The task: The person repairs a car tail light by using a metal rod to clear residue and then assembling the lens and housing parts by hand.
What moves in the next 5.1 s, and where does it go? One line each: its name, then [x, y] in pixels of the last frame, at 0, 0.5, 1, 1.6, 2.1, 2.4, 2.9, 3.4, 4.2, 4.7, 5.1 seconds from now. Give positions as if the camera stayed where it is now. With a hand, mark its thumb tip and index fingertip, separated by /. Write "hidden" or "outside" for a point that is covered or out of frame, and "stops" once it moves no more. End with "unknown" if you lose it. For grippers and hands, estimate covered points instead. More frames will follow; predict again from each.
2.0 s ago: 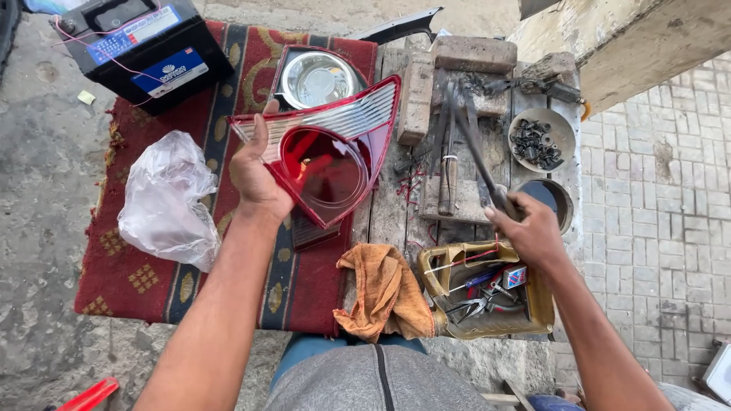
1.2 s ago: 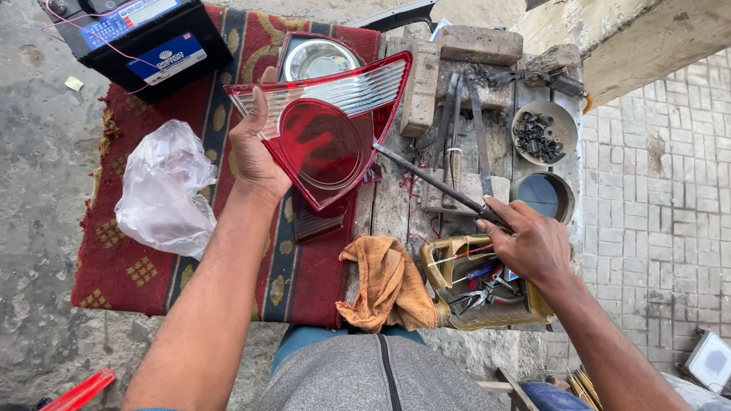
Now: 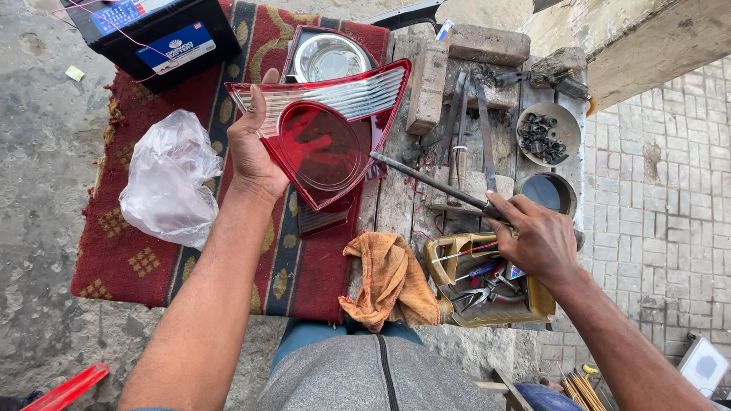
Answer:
metal rod with long wooden handle: [468, 199] [469, 199] [470, 201] [474, 191] [469, 195] [470, 189] [472, 184] [476, 183] [477, 179] [477, 178] [482, 172]
right hand: [490, 223]/[490, 199] [489, 225]/[490, 201] [489, 225]/[489, 201] [491, 219]/[496, 190] [488, 224]/[493, 199] [488, 217]/[493, 187] [496, 216]/[500, 183] [495, 210]/[500, 187] [494, 206]/[498, 181] [494, 204]/[497, 180] [498, 196]/[499, 170]

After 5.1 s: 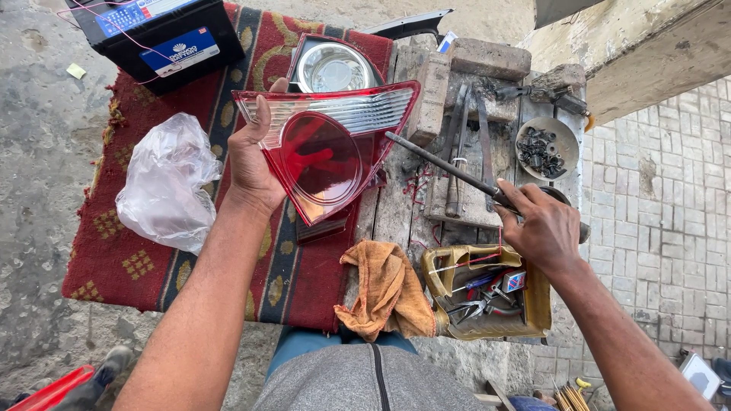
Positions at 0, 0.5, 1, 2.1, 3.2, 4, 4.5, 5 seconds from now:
red and clear tail light lens: [326, 140] [324, 141] [330, 151] [329, 154] [335, 159] stops
metal rod with long wooden handle: [482, 186] [478, 193] [499, 174] [508, 173] [515, 174] [504, 188] [494, 196] [488, 198]
left hand: [257, 98]/[280, 80] [256, 96]/[279, 79] [268, 103]/[289, 85] [269, 107]/[292, 89] [279, 112]/[302, 94] [279, 110]/[301, 91] stops
right hand: [497, 210]/[499, 184] [493, 216]/[495, 190] [505, 197]/[512, 174] [516, 194]/[523, 172] [522, 195]/[529, 171] [514, 209]/[516, 185] [505, 218]/[508, 196] [502, 222]/[505, 197]

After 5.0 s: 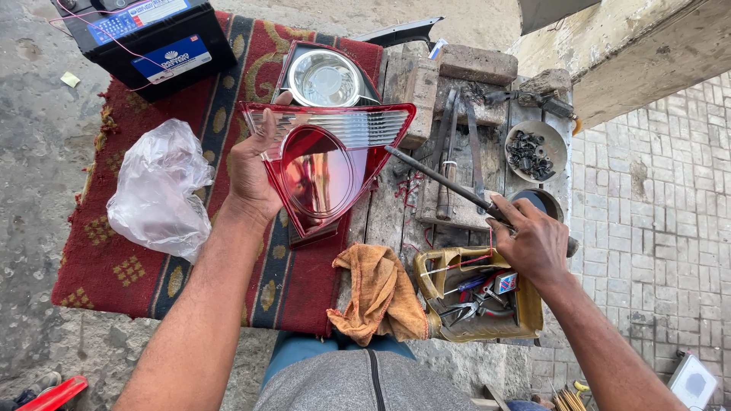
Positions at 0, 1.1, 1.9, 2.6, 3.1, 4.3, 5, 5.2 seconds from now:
red and clear tail light lens: [323, 158] [335, 167] [342, 159] [338, 157] [343, 156] [341, 154] [367, 158] [377, 175]
metal rod with long wooden handle: [476, 200] [472, 161] stops
left hand: [265, 110]/[287, 93] [270, 127]/[292, 106] [285, 116]/[309, 100] [286, 99]/[315, 84] [289, 106]/[317, 84] [282, 106]/[308, 82] [260, 111]/[312, 100] [268, 127]/[326, 140]
right hand: [490, 224]/[493, 199] [467, 191]/[474, 185] [389, 189]/[392, 193] [387, 188]/[389, 193] [385, 190]/[388, 190] [400, 206]/[403, 184] [423, 179]/[425, 168] [442, 180]/[440, 170]

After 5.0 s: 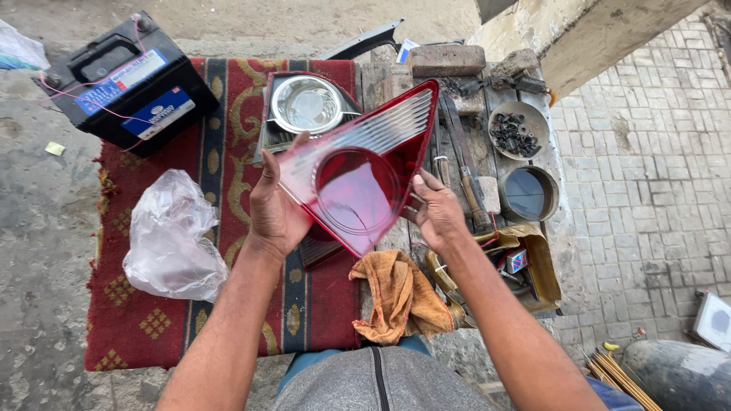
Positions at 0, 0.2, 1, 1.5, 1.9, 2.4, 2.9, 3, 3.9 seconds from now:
red and clear tail light lens: [362, 171] [375, 185] [382, 226] [372, 226] [367, 222] [357, 218] [366, 212] [371, 210] [361, 207]
metal rod with metal-collared handle: [440, 152] [440, 152] [440, 152] [440, 152] [440, 152] [440, 152] [440, 152] [439, 152] [463, 155]
left hand: [258, 150]/[301, 129] [267, 163]/[321, 162] [323, 176]/[346, 183] [327, 168]/[352, 171] [323, 167]/[345, 169] [308, 166]/[332, 166] [314, 162]/[337, 167] stops
right hand: [418, 179]/[417, 168] [435, 177]/[431, 167] [414, 180]/[403, 176] [410, 185]/[400, 181] [406, 183]/[398, 182] [473, 175]/[471, 169] [448, 184]/[457, 174] [435, 185]/[449, 168] [461, 167]/[463, 173]

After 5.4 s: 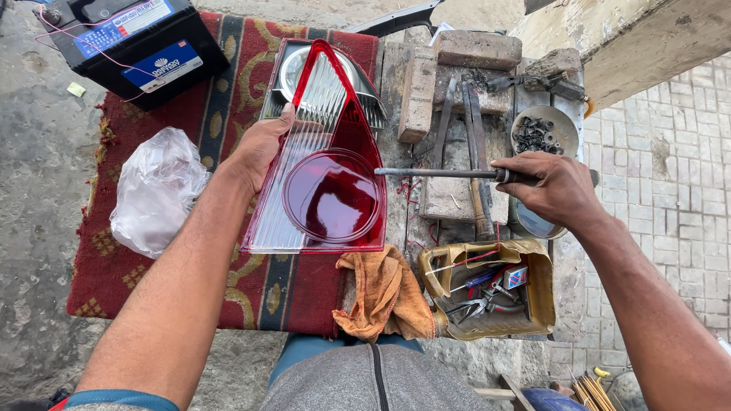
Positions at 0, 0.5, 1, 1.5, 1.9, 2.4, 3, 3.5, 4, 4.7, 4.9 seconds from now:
metal rod with metal-collared handle: [485, 175] [483, 176] [482, 169] [480, 166] [481, 163] [482, 168] [484, 174] [482, 183] [485, 185] [484, 195] [485, 197]
left hand: [291, 103]/[313, 130] [292, 102]/[315, 128] [296, 105]/[322, 134] [294, 107]/[320, 134] [298, 114]/[312, 136] [298, 111]/[312, 134] [293, 109]/[306, 133] [288, 109]/[305, 133] [286, 106]/[304, 128] [283, 102]/[296, 125] [283, 100]/[310, 125]
right hand: [499, 188]/[494, 164] [499, 187]/[491, 165] [495, 177]/[490, 157] [497, 174]/[489, 155] [497, 172]/[491, 155] [497, 175]/[492, 156] [499, 183]/[491, 164] [498, 195]/[490, 173] [500, 199]/[492, 174] [501, 210]/[493, 186] [502, 210]/[493, 189]

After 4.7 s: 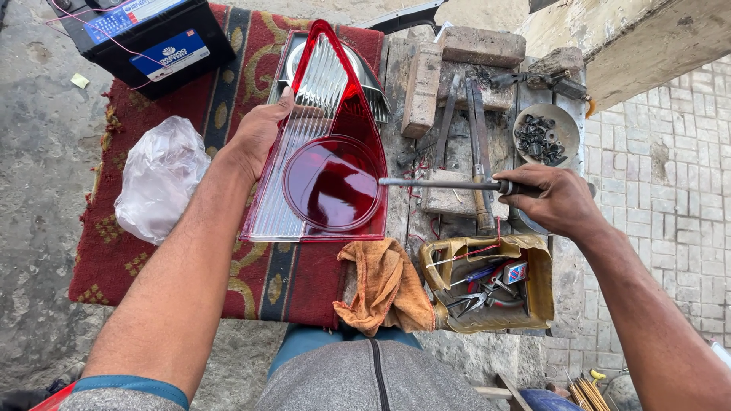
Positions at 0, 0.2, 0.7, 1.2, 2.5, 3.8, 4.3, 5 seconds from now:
red and clear tail light lens: [320, 154] [319, 153] [320, 154] [318, 154] [330, 178] [362, 157] [363, 165] [376, 176]
metal rod with metal-collared handle: [487, 186] [487, 188] [488, 187] [488, 191] [476, 155] [461, 140] stops
left hand: [290, 89]/[302, 112] [290, 86]/[316, 113] [291, 87]/[314, 115] [286, 88]/[313, 114] [288, 114]/[321, 134] [290, 126]/[325, 125] [253, 129]/[326, 130] [262, 139]/[333, 146]
right hand: [502, 201]/[495, 177] [503, 201]/[496, 180] [503, 201]/[497, 180] [504, 205]/[498, 183] [463, 180]/[476, 163] [455, 177]/[441, 176] [460, 167]/[449, 165] [469, 161]/[461, 161]

